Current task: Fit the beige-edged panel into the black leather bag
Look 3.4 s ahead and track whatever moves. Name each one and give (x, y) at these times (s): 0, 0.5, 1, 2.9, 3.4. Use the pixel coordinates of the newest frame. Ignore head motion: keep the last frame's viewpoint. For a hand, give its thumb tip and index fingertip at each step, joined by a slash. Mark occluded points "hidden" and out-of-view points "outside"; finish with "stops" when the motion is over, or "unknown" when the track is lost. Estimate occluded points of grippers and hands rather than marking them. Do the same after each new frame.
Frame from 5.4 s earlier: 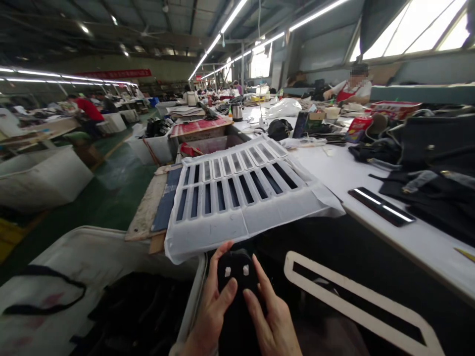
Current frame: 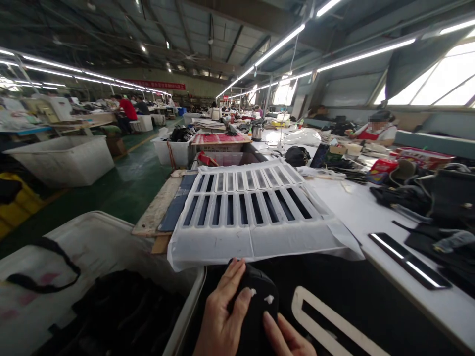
black leather bag with wrapped handle: (256, 311) (250, 317) (248, 313) (250, 329) (258, 326)
left hand: (243, 288)/(248, 265) (238, 294)/(250, 269) (243, 301)/(243, 263) (234, 282)/(259, 291) (263, 329)/(261, 292)

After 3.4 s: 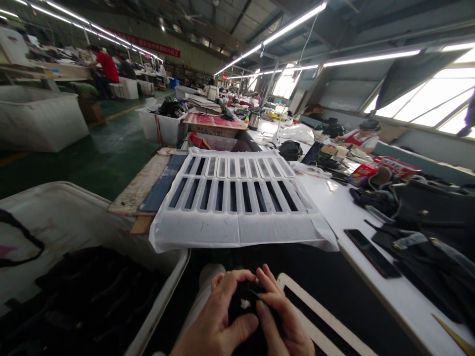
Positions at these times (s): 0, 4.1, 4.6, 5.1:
black leather bag with wrapped handle: (247, 314) hidden hidden (100, 343)

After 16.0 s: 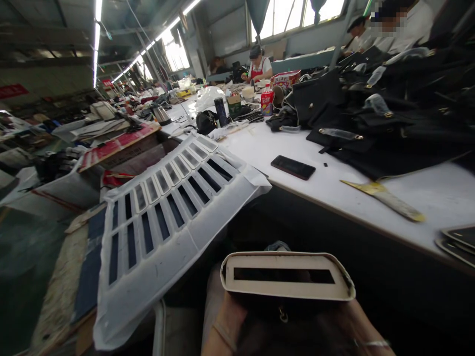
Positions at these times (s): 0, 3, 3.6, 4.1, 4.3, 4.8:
beige-edged dark panel: (140, 197) (140, 197) (143, 196) (124, 192) (128, 183) (134, 160)
left hand: (242, 267)/(249, 267) (145, 205)/(139, 208) (143, 202)/(142, 205) (123, 196)/(128, 196) (120, 194)/(124, 192) (129, 176)/(134, 181)

